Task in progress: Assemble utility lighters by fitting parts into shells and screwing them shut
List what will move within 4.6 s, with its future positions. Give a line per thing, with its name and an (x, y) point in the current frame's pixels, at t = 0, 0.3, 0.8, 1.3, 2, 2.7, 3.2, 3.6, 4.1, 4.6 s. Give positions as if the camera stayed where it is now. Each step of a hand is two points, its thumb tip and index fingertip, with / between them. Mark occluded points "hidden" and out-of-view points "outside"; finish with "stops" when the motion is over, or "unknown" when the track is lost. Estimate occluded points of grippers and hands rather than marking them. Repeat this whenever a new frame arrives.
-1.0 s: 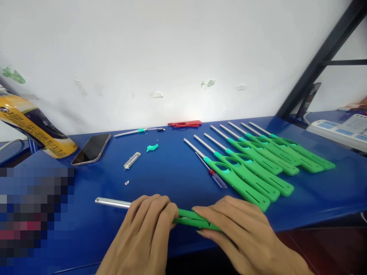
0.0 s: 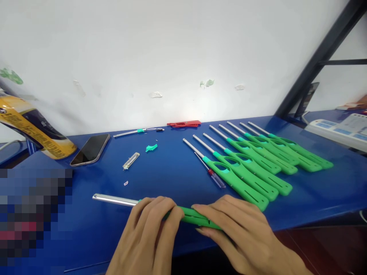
green utility lighter: (185, 215) (184, 215) (184, 218) (188, 219) (184, 217) (181, 214) (182, 214) (175, 211) (175, 214) (175, 218)
left hand: (171, 238)/(179, 211) (166, 239)/(176, 211) (148, 229)/(180, 211) (157, 229)/(182, 213) (153, 227)/(180, 208) (165, 224)/(180, 205) (148, 220)/(181, 207) (157, 220)/(160, 188) (146, 222)/(165, 206) (140, 227)/(171, 212)
right hand: (205, 226)/(196, 210) (203, 225)/(194, 210) (203, 225)/(195, 213) (197, 227)/(194, 215) (194, 224)/(192, 221) (195, 214)/(188, 211) (194, 215)/(186, 211) (196, 215)/(184, 203) (199, 218)/(191, 206) (200, 221)/(193, 211)

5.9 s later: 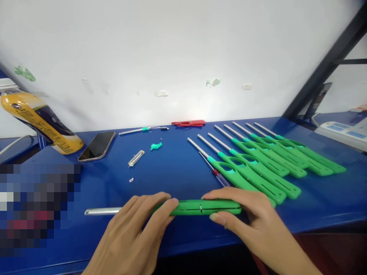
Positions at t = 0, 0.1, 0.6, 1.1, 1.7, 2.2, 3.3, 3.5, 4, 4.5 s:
green utility lighter: (181, 208) (181, 207) (179, 210) (181, 213) (182, 213) (181, 217) (182, 215) (177, 209) (166, 200) (166, 201)
left hand: (161, 215)/(174, 202) (153, 216)/(174, 206) (154, 247)/(171, 217) (154, 244)/(176, 221) (155, 244)/(178, 222) (158, 247)/(176, 222) unknown
right hand: (208, 211)/(204, 202) (208, 212)/(204, 201) (212, 231)/(204, 205) (214, 241)/(205, 212) (214, 237)/(205, 210) (217, 241)/(206, 213) (206, 222)/(196, 206) (210, 209)/(201, 195) (215, 177)/(209, 170) (213, 175)/(204, 171)

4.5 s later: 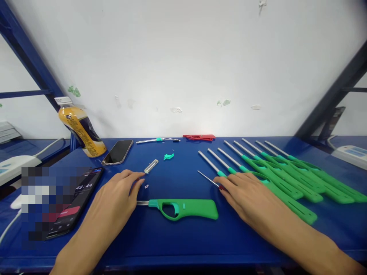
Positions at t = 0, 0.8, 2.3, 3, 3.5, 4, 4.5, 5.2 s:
green utility lighter: (177, 208) (177, 208) (177, 208) (177, 208) (177, 208) (177, 208) (177, 208) (185, 214)
red and purple screwdriver: (221, 187) (228, 191) (242, 195) (265, 194) (264, 194) (265, 194) (254, 194) (235, 187)
left hand: (141, 178)/(144, 176) (149, 164)/(146, 158) (175, 176)/(182, 174) (211, 201)/(221, 201) (211, 201)/(221, 203) (212, 203)/(223, 204) (214, 204)/(226, 201) (214, 211)/(218, 207)
right hand: (224, 189)/(215, 184) (231, 199)/(223, 193) (239, 198)/(236, 197) (267, 184)/(260, 197) (264, 184)/(258, 198) (264, 183)/(258, 197) (247, 191)/(252, 173) (225, 188)/(218, 167)

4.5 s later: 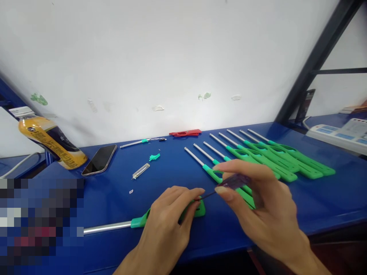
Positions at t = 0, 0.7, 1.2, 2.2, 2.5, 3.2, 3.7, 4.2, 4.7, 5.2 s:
green utility lighter: (181, 215) (170, 214) (173, 212) stops
red and purple screwdriver: (221, 187) (204, 183) (205, 184) (204, 187) (202, 192) (201, 196) (205, 187) (202, 191) stops
left hand: (195, 200)/(206, 196) (196, 207)/(201, 202) (185, 215)/(198, 201) (186, 218)/(199, 205) (187, 218)/(199, 204) stops
right hand: (219, 184)/(220, 166) (199, 184)/(189, 165) (206, 179)/(190, 164) (206, 188)/(197, 172) (208, 187)/(193, 172) (208, 192)/(188, 178) (204, 184)/(193, 170) (208, 186)/(190, 172) (213, 189)/(186, 175) (205, 191)/(190, 178)

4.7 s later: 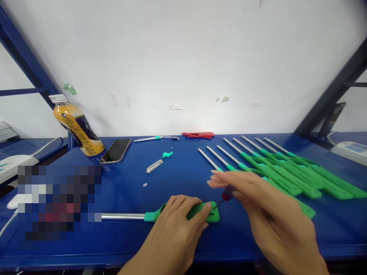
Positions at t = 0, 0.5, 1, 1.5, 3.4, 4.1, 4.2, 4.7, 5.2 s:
green utility lighter: (190, 212) (190, 212) (190, 212) (190, 213) (234, 185) stops
red and purple screwdriver: (226, 196) (226, 193) (224, 194) (224, 197) hidden (199, 185) (205, 178) (211, 176) (211, 176)
red shell half with green switch: (198, 134) (198, 134) (198, 134) (198, 134) (198, 134) (198, 134) (202, 132) (201, 135) (195, 125)
red hollow shell half: (198, 137) (198, 137) (198, 137) (198, 137) (198, 137) (198, 137) (202, 135) (200, 138) (194, 130)
left hand: (202, 220)/(214, 207) (201, 221)/(213, 208) (202, 220)/(213, 206) (202, 220)/(213, 205) (187, 197)/(197, 195) (197, 137)/(195, 131) (197, 138)/(196, 132) (195, 141)/(192, 136) (186, 135)/(182, 127)
right hand: (236, 192)/(213, 175) (227, 193)/(217, 177) (226, 196)/(218, 184) (229, 197)/(216, 189) (276, 220)/(252, 216) (196, 211)/(195, 209) (201, 204)/(198, 202) (209, 196)/(203, 196) (216, 194)/(206, 192)

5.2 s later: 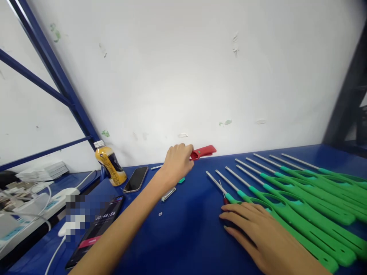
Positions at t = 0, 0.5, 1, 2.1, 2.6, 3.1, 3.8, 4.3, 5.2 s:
red shell half with green switch: (201, 151) (192, 235) (190, 230) (190, 212) stops
red hollow shell half: (201, 156) (193, 244) (190, 248) (188, 246) (175, 250) (172, 250) (172, 250) (172, 250) (192, 256)
metal nozzle tube with teal collar and wires: (161, 167) (161, 167) (161, 167) hidden (175, 164) (158, 251) (144, 245) (148, 247) (156, 250)
left hand: (195, 161)/(191, 154) (172, 257)/(185, 233) (175, 263)/(175, 218) (171, 259)/(173, 216) (161, 244)/(166, 223) (165, 255)/(171, 238) (140, 255)/(156, 229) unknown
right hand: (232, 225)/(221, 221) (226, 230)/(212, 213) (217, 234)/(204, 222) unknown

